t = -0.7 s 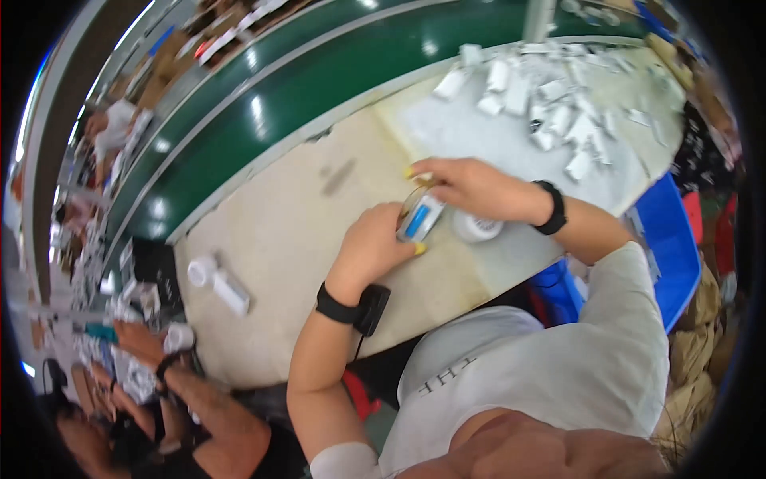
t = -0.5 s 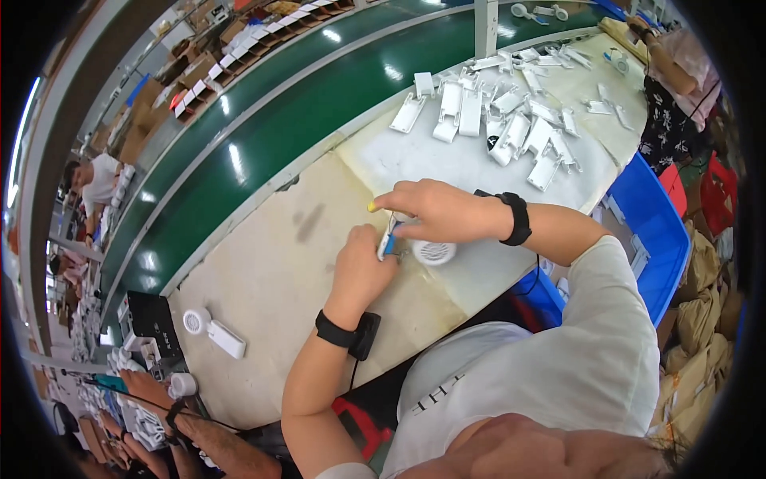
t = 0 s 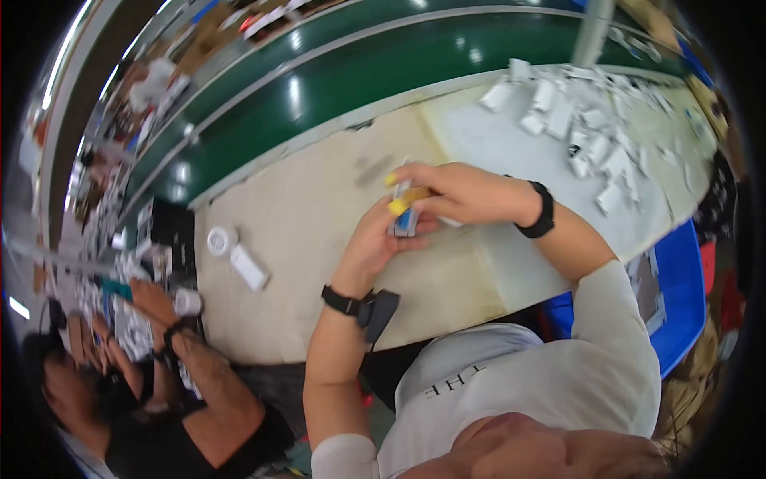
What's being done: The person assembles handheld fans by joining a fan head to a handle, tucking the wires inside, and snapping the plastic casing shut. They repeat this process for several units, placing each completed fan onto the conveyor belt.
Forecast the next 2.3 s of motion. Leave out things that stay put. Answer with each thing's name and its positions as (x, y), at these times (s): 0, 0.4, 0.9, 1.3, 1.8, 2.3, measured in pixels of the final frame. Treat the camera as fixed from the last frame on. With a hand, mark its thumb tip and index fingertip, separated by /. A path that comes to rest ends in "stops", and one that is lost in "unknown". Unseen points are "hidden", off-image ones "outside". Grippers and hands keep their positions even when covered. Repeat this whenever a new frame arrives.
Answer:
left hand: (392, 194)/(415, 197) (390, 214)/(392, 187) (393, 215)/(401, 185) (385, 223)/(394, 193) (393, 232)/(398, 197) (397, 233)/(402, 198)
right hand: (422, 203)/(401, 191) (431, 195)/(417, 179) (425, 199)/(417, 183) (417, 214)/(412, 202) (423, 223)/(418, 216) (425, 223)/(423, 215)

